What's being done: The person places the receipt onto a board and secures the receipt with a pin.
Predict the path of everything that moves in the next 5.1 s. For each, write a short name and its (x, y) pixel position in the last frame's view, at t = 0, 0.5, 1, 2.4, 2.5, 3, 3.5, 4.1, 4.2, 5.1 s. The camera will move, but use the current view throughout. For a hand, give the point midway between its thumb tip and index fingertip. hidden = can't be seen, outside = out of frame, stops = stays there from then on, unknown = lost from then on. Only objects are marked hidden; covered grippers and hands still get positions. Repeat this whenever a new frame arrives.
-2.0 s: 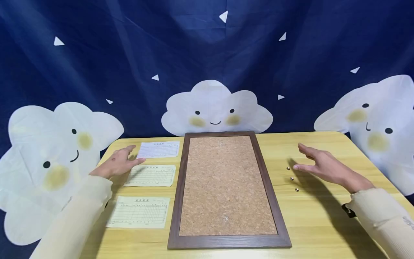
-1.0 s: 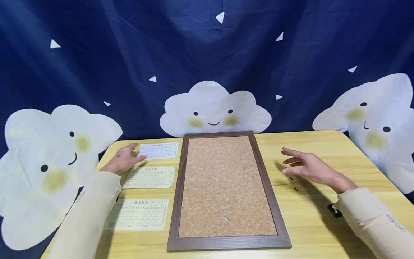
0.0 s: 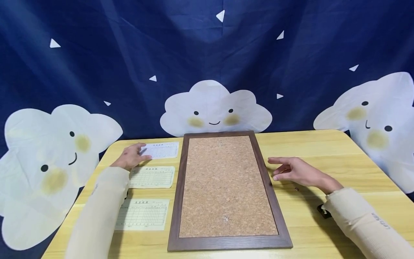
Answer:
white paper receipt: (158, 150) (158, 150) (158, 150) (158, 150) (158, 151) (158, 146) (157, 144) (161, 143) (162, 143) (171, 142)
left hand: (146, 151) (144, 152) (141, 152) (140, 149) (139, 149) (139, 144) (139, 143) (143, 141) (144, 141) (152, 139)
right hand: (271, 170) (267, 175) (266, 177) (265, 177) (265, 177) (266, 178) (266, 177) (265, 177) (265, 177) (260, 164)

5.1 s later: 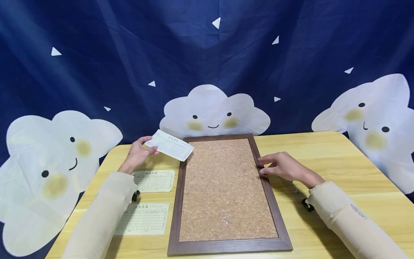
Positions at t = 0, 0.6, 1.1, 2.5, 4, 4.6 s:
white paper receipt: (170, 145) (174, 146) (177, 144) (188, 142) (201, 141) (206, 141)
left hand: (151, 142) (156, 143) (158, 142) (168, 141) (183, 142) (190, 143)
right hand: (259, 166) (249, 159) (243, 155) (229, 147) (222, 143) (226, 142)

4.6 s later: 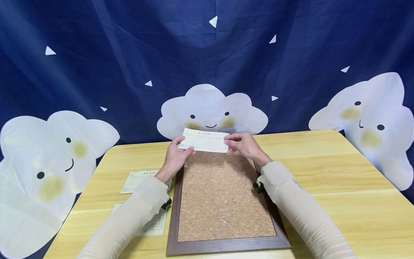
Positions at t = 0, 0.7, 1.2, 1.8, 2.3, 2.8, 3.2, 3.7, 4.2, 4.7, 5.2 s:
white paper receipt: (204, 141) (213, 141) (213, 138) (213, 137) (213, 135) (214, 136) (215, 140) (216, 143) (217, 145) stops
left hand: (188, 143) (191, 142) (193, 139) (193, 137) (194, 136) (196, 138) (197, 141) (197, 144) (199, 147) (199, 150) (199, 152)
right hand: (224, 142) (232, 138) (232, 136) (232, 137) (232, 136) (233, 138) (232, 141) (233, 143) (234, 147) stops

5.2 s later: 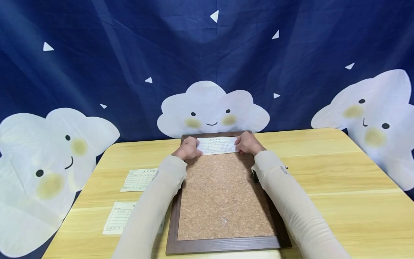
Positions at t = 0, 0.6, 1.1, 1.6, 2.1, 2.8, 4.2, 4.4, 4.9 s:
right hand: (236, 148) (236, 148) (236, 148) (236, 148) (236, 148) (236, 149) (246, 144) (250, 143) (257, 143)

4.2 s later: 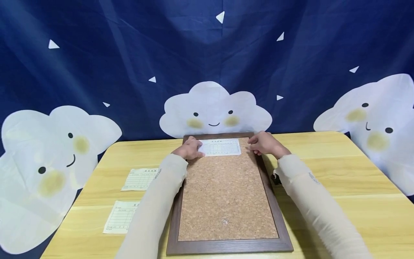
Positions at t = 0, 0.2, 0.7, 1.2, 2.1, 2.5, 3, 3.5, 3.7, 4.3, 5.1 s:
small metal pushpin: (288, 169) (288, 169) (288, 169) (288, 169) (288, 169) (288, 169) (288, 169) (287, 166) (287, 162) (283, 157) (275, 145)
right hand: (248, 145) (252, 145) (260, 145) (271, 149) (289, 167) (290, 171) (289, 172) (288, 168) (286, 165) (286, 157) (275, 146)

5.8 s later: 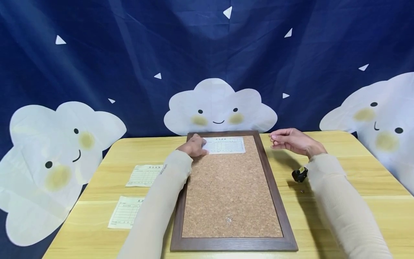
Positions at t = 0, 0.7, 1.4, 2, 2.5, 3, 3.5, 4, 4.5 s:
small metal pushpin: (270, 136) (264, 135) (256, 134) (250, 131) (247, 130) (244, 129) (240, 129) (235, 128) (231, 128)
right hand: (271, 138) (265, 137) (257, 134) (249, 131) (246, 130) (244, 129) (239, 129) (235, 128) (231, 128)

